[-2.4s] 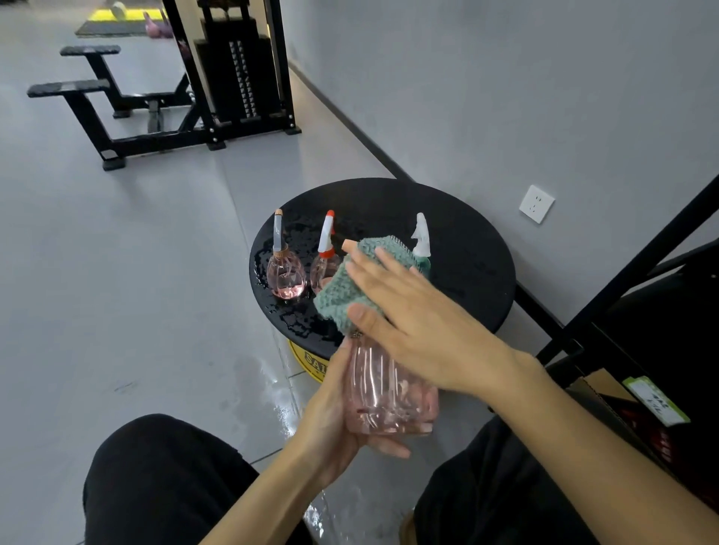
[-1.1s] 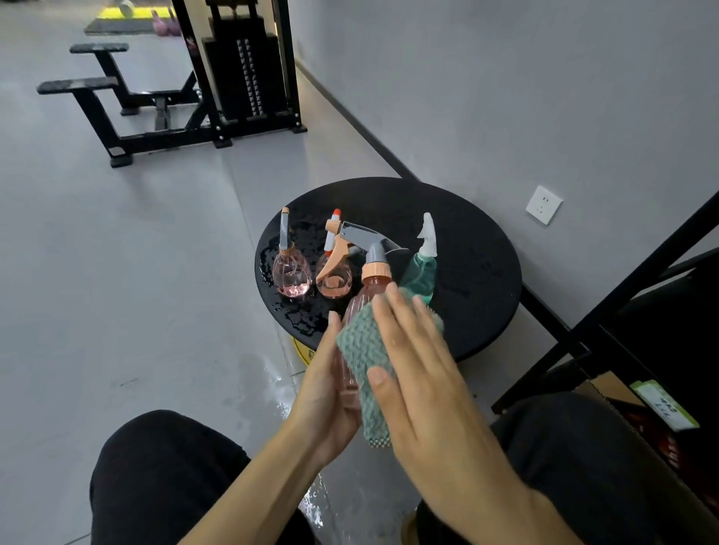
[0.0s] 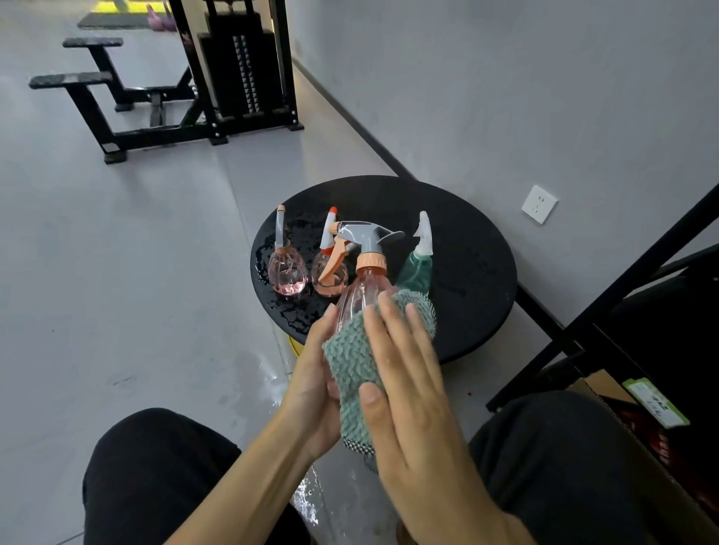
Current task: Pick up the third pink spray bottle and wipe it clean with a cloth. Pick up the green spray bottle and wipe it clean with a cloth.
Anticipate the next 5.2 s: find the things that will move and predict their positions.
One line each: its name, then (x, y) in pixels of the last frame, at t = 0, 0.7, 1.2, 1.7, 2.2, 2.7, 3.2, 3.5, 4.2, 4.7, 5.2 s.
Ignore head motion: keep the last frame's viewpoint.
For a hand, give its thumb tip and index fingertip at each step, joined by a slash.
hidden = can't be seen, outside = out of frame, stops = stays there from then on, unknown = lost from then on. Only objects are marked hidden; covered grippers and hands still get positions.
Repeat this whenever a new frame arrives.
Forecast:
pink spray bottle with grey trigger head: (365, 299) (370, 336) (372, 336) (367, 337) (364, 342) (365, 328) (368, 283) (368, 273) (377, 267) stops
green spray bottle: (418, 264) (418, 264) (418, 264) (418, 264) (418, 264) (418, 264) (418, 264) (418, 264) (418, 264) (418, 264) (431, 198)
green textured cloth: (362, 357) (377, 333) (372, 345) (380, 341) (382, 343) (380, 326) (390, 325) (406, 315) (428, 310) (426, 311) (443, 311)
left hand: (341, 306)/(390, 321) (352, 321)/(395, 323) (355, 319)/(398, 327) (348, 315)/(397, 319) (355, 320)/(401, 326) (355, 312)/(397, 311) (381, 277)/(386, 284) (387, 284)/(371, 274) (387, 288)/(372, 261) (390, 286)/(372, 256) (427, 276)/(405, 251)
right hand: (365, 372)/(363, 299) (391, 308)/(386, 253) (387, 325)/(383, 269) (394, 318)/(396, 263) (392, 315)/(396, 261) (392, 305)/(403, 251) (382, 327)/(404, 274) (405, 316)/(405, 278) (426, 305)/(422, 284) (426, 303)/(421, 285) (444, 303)/(441, 283)

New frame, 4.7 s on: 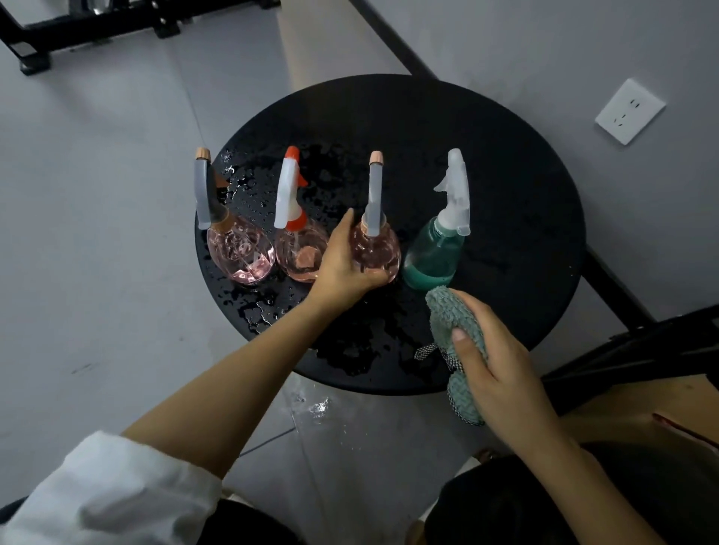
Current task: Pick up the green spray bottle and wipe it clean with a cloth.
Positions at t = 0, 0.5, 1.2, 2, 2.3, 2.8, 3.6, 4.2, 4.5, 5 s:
green spray bottle: (438, 239) (445, 238) (467, 264) (383, 469) outside hidden hidden hidden hidden hidden
green textured cloth: (454, 339) (485, 340) (527, 333) (418, 475) outside hidden hidden hidden outside outside
left hand: (395, 275)/(366, 222) (454, 259)/(418, 214) (470, 301)/(458, 260) (331, 351)/(466, 327) (291, 430)/(442, 412) (253, 508)/(429, 493) (246, 509)/(408, 528) (229, 509)/(393, 474) (280, 542)/outside outside
right hand: (455, 328)/(446, 289) (488, 328)/(483, 286) (531, 317)/(526, 277) (408, 535)/(429, 306) unknown

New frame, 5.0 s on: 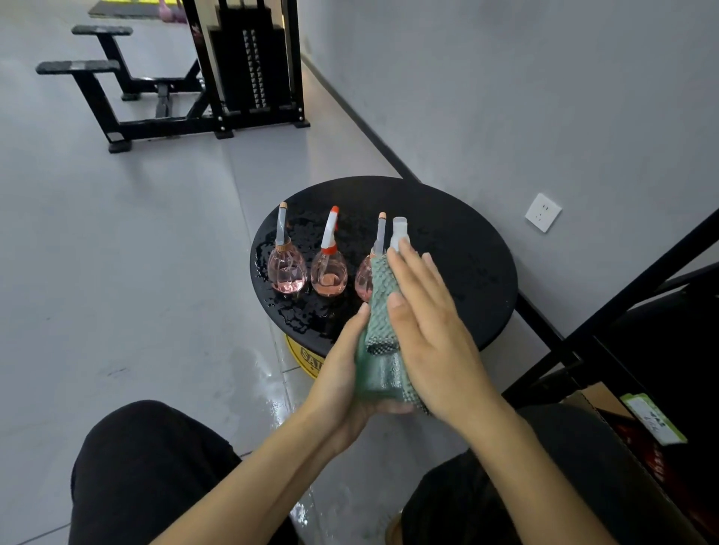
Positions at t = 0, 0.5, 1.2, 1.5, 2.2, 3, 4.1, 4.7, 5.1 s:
green spray bottle: (382, 331) (378, 328) (374, 301) (387, 330) (379, 307) (374, 309) (391, 334) (386, 356) (385, 357)
green textured cloth: (383, 315) (379, 309) (364, 340) (386, 302) (370, 329) (358, 322) (419, 185) (386, 242) (386, 242)
left hand: (378, 306)/(420, 320) (366, 304)/(411, 311) (353, 292)/(403, 298) (368, 302)/(414, 316) (354, 293)/(403, 301) (353, 303)/(398, 309) (353, 313)/(408, 323) (357, 306)/(410, 319) (370, 319)/(420, 342)
right hand: (392, 286)/(388, 239) (392, 282)/(387, 233) (371, 339)/(363, 274) (397, 277)/(394, 229) (380, 320)/(382, 255) (367, 312)/(365, 250) (430, 148)/(428, 104) (359, 287)/(357, 225) (354, 286)/(356, 224)

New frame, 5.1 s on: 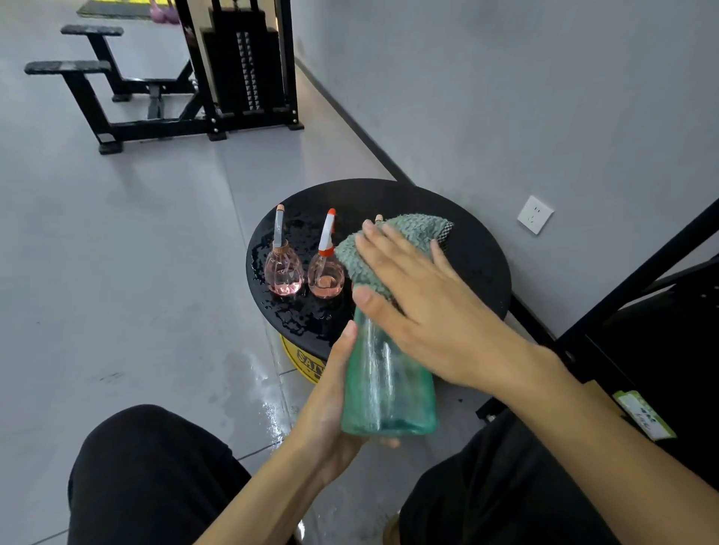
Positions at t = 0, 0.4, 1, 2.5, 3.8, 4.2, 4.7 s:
green spray bottle: (388, 357) (385, 344) (386, 343) (395, 357) (392, 364) (357, 328) (359, 312)
green textured cloth: (388, 245) (380, 247) (379, 245) (377, 263) (372, 301) (356, 355) (359, 365)
left hand: (373, 320)/(421, 342) (385, 358)/(422, 349) (403, 398)/(422, 361) (419, 414)/(430, 372) (411, 409)/(416, 365) (314, 311)/(391, 335) (327, 307)/(385, 316)
right hand: (358, 288)/(357, 227) (371, 274)/(373, 221) (382, 265)/(374, 218) (368, 265)/(359, 224) (376, 300)/(364, 253) (362, 362)/(359, 297) (365, 380)/(366, 303)

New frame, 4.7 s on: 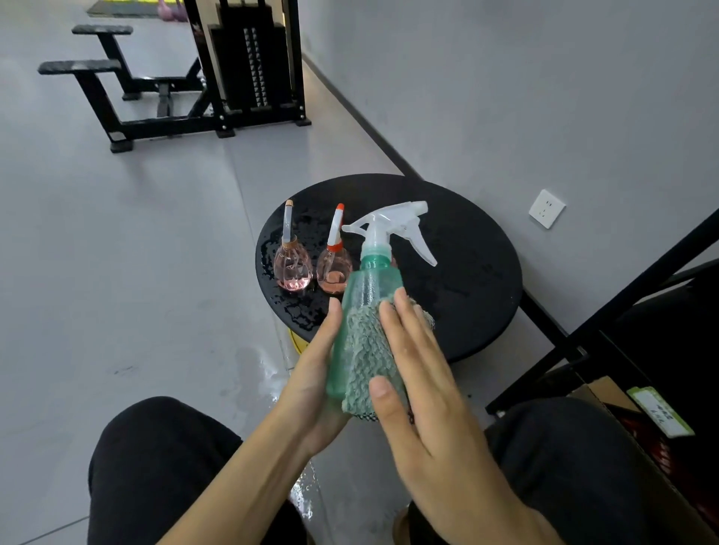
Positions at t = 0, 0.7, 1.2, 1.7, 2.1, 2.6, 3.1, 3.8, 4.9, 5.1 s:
green spray bottle: (370, 306) (377, 316) (374, 310) (372, 314) (367, 300) (368, 297) (365, 295) (373, 296) (374, 299) (384, 328)
green textured cloth: (371, 357) (373, 309) (372, 319) (371, 327) (359, 361) (359, 356) (362, 345) (365, 346) (360, 345) (375, 297)
left hand: (338, 301)/(396, 310) (347, 305)/(391, 316) (346, 305)/(397, 312) (353, 306)/(396, 328) (339, 302)/(393, 314) (342, 297)/(393, 307) (342, 301)/(390, 310) (345, 302)/(396, 309) (347, 310)/(397, 320) (360, 311)/(411, 331)
right hand: (377, 372)/(377, 296) (385, 302)/(379, 244) (385, 319)/(380, 255) (385, 325)/(379, 265) (364, 373)/(359, 304) (372, 369)/(364, 299) (375, 348)/(367, 285) (377, 351)/(377, 285) (360, 351)/(363, 279) (380, 296)/(387, 240)

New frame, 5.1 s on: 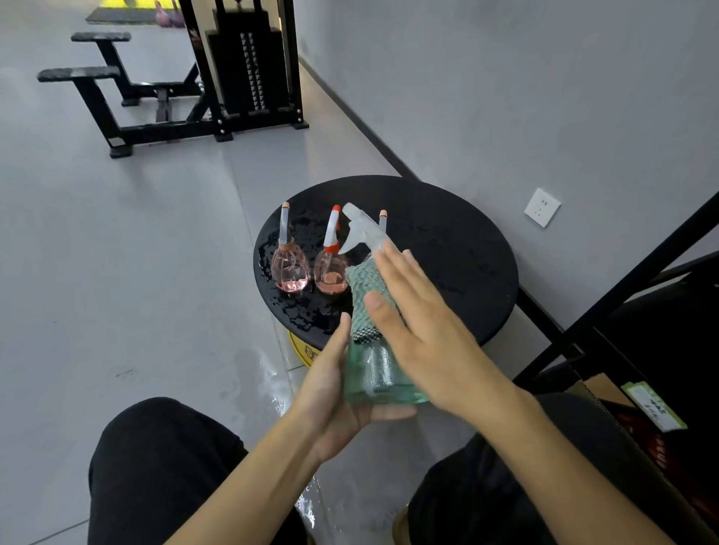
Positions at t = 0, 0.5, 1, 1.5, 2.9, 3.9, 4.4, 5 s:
green spray bottle: (376, 326) (377, 320) (381, 325) (373, 313) (391, 343) (388, 356) stops
green textured cloth: (366, 294) (368, 290) (372, 286) (363, 295) (348, 226) (375, 252) (369, 246) (362, 246)
left hand: (352, 309)/(403, 327) (359, 310)/(403, 319) (363, 314)/(405, 327) (353, 305)/(395, 315) (356, 322)/(411, 338) (383, 343)/(423, 351) (377, 339)/(418, 347) (378, 343)/(414, 345)
right hand: (370, 294)/(378, 239) (369, 293)/(383, 232) (378, 279)/(384, 225) (371, 289)/(373, 237) (357, 228)/(356, 187) (349, 287)/(351, 236) (342, 287)/(342, 237) (329, 287)/(336, 230)

